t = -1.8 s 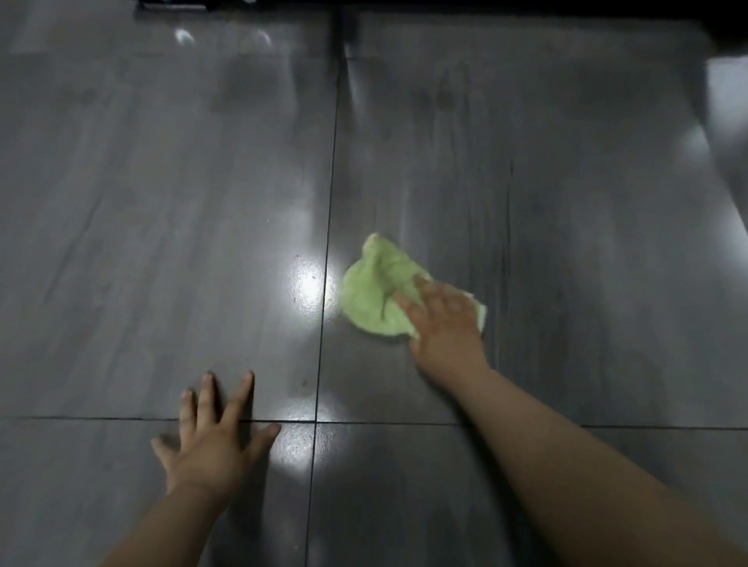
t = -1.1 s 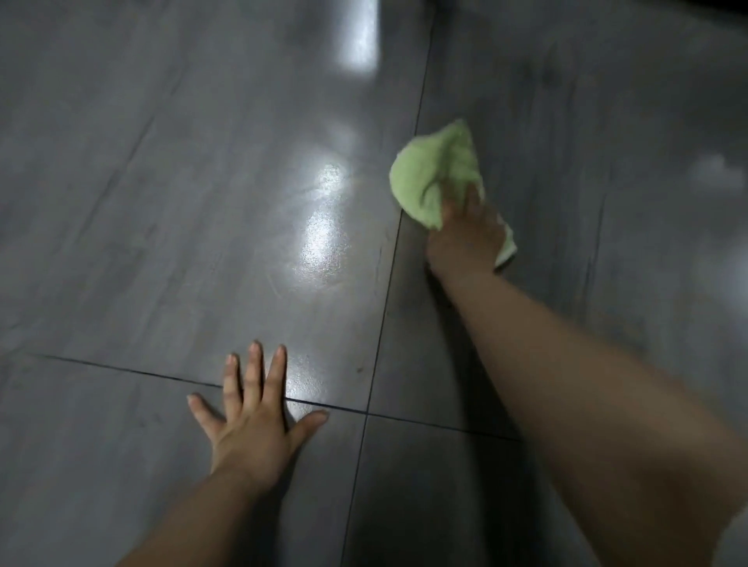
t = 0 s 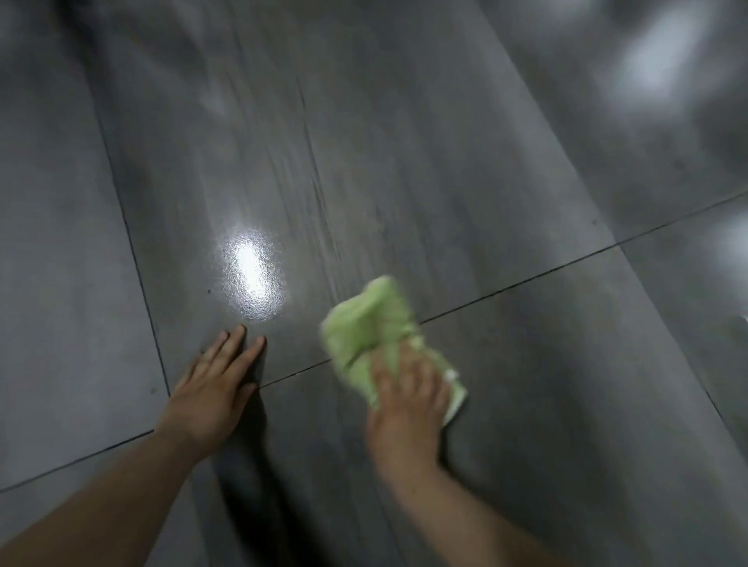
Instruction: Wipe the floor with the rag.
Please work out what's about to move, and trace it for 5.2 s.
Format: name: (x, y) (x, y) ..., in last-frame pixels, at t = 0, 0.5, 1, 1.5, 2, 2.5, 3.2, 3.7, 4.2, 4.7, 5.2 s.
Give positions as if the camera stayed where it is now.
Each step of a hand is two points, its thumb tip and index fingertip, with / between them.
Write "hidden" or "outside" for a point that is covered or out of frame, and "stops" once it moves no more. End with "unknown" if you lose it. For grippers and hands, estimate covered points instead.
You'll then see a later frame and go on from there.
light green rag with white trim: (383, 341) (359, 276) (259, 308) (540, 310) outside outside (743, 504) (742, 530) (740, 513) (595, 543) outside
left hand: (253, 372)/(246, 323) (106, 471)/(73, 444) (94, 472)/(66, 437) (328, 371)/(312, 360) (517, 344)/(483, 277) (519, 350)/(480, 279) (492, 346)/(488, 286) (511, 406)/(482, 357) (521, 427)/(520, 342) (492, 440)/(513, 370) outside
right hand: (376, 403)/(374, 350) (336, 332)/(347, 285) (273, 366)/(260, 323) (511, 360)/(521, 320) (713, 451)/outside outside (680, 509)/(732, 504) (679, 562)/(717, 533) (690, 558)/(715, 517) outside/(599, 537) outside

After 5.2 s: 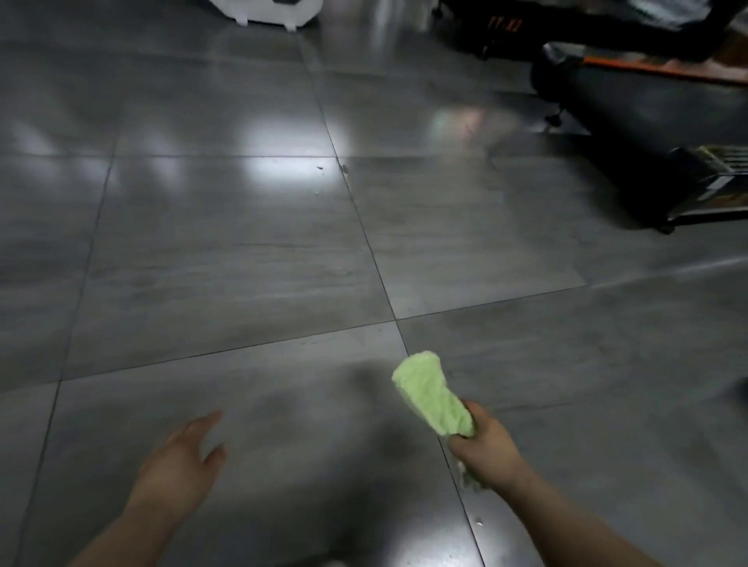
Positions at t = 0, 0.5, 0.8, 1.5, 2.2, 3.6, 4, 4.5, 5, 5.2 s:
light green rag with white trim: (437, 404) (424, 339) (284, 382) (282, 299) (117, 502) (236, 309) (295, 240) (316, 129) (335, 189) (375, 168)
left hand: (221, 451)/(217, 416) (266, 449)/(250, 425) (239, 423)/(201, 401) (209, 545)/outside (175, 542)/outside (207, 289)/(204, 281) (285, 224)/(259, 215) (302, 145)/(291, 130) (271, 206)/(244, 192) (277, 177)/(241, 185)
right hand: (435, 435)/(438, 415) (412, 359)/(429, 340) (309, 402)/(294, 378) (289, 321)/(286, 299) (163, 518)/(132, 492) (234, 311)/(236, 269) (291, 220)/(287, 218) (336, 147)/(323, 139) (329, 200)/(325, 192) (357, 166)/(370, 162)

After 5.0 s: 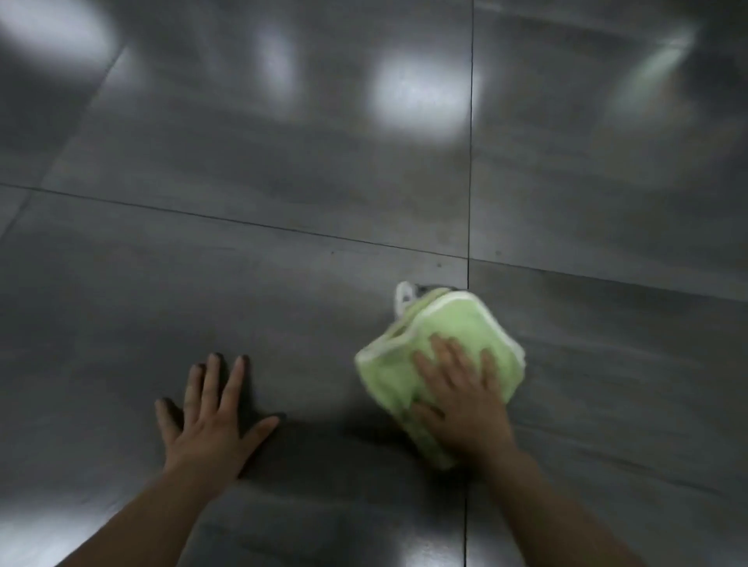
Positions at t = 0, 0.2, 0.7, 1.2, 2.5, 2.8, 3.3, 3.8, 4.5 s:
light green rag with white trim: (439, 365) (555, 324) (521, 299) (519, 321) outside outside (454, 490) (500, 452) outside
left hand: (276, 400)/(232, 345) (281, 398)/(220, 344) (269, 411)/(221, 347) (277, 401)/(237, 344) (319, 545)/(284, 453) outside/(284, 480) outside/(289, 478) (319, 565)/(305, 485) (417, 555)/(399, 458)
right hand: (415, 402)/(417, 356) (512, 303)/(546, 292) (484, 316)/(499, 281) (491, 360)/(491, 315) outside/(665, 565) outside outside/(424, 496) (446, 513)/(458, 456) outside

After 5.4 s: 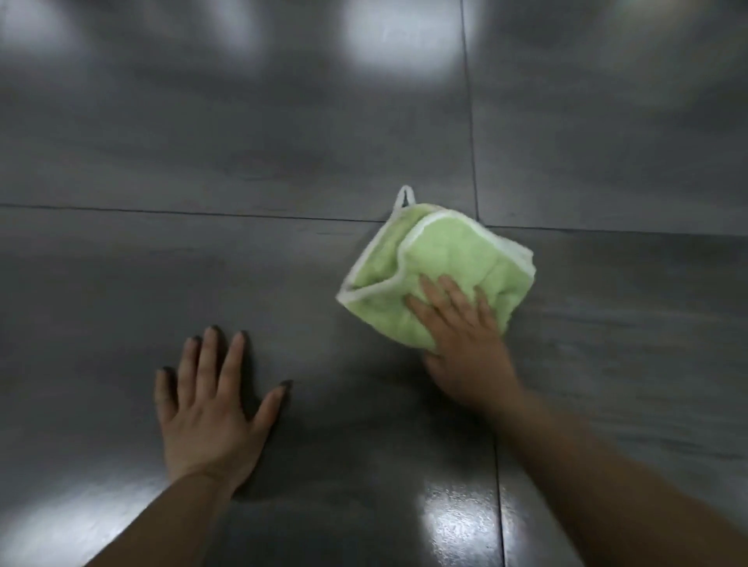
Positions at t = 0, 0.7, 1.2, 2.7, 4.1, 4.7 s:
light green rag with white trim: (439, 275) (369, 202) (412, 350) (175, 465) outside outside
left hand: (288, 374)/(242, 333) (243, 363)/(235, 340) (252, 384)/(239, 344) outside outside outside
right hand: (423, 348)/(411, 295) (372, 272)/(366, 226) (440, 447)/(400, 376) (197, 547)/(146, 524) outside outside

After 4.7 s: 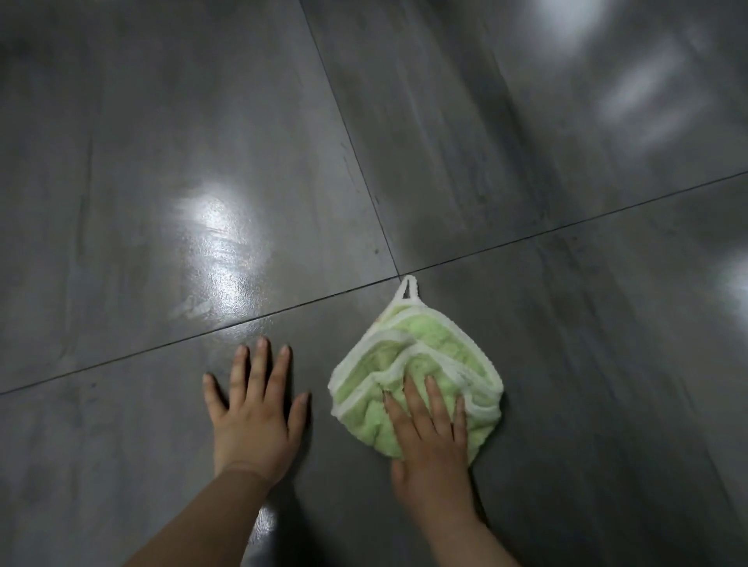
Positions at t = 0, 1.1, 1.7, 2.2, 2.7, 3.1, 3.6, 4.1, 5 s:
light green rag with white trim: (416, 379) (544, 439) (295, 285) (262, 279) (214, 456) (147, 488) (75, 535) hidden (211, 370)
left hand: (302, 373)/(286, 358) (179, 468)/(103, 420) (67, 485)/(54, 470) (57, 504)/(42, 469) (25, 507)/(12, 457) outside/(2, 418) (27, 489)/outside unknown
right hand: (401, 452)/(387, 386) (495, 484)/(505, 429) (259, 317)/(266, 260) (251, 333)/(267, 290) (237, 537)/(221, 481) (239, 447)/(212, 431) (30, 515)/(49, 423) outside (199, 420)/(202, 372)

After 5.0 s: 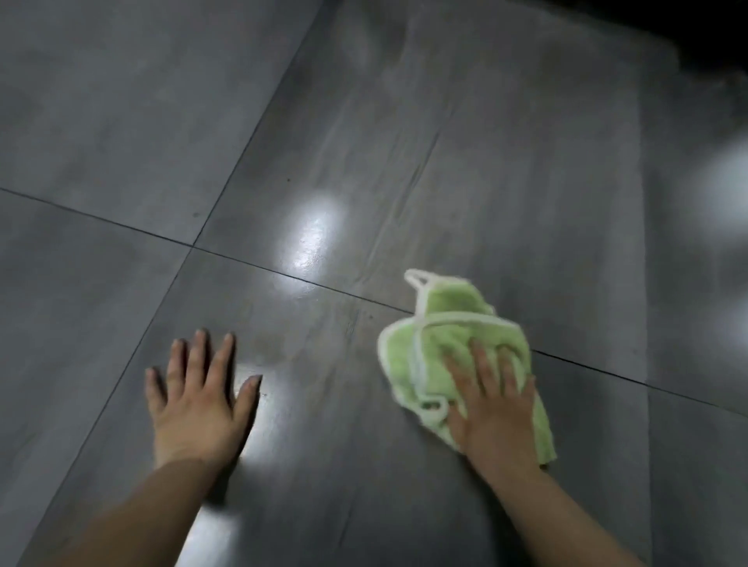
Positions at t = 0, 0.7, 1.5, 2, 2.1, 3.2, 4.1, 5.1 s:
light green rag with white trim: (465, 368) (440, 214) (392, 289) (521, 394) (404, 414) (443, 354) outside outside
left hand: (256, 375)/(226, 325) (247, 358)/(229, 347) (234, 369)/(212, 335) (243, 378)/(217, 333) (241, 377)/(217, 333) (239, 376)/(219, 329) outside/(427, 470) outside/(463, 413)
right hand: (443, 404)/(445, 362) (417, 242)/(427, 220) (351, 326)/(366, 292) (467, 420)/(489, 386) (362, 478)/(369, 429) (411, 411)/(412, 370) (512, 563)/(501, 498) (465, 505)/(493, 479)

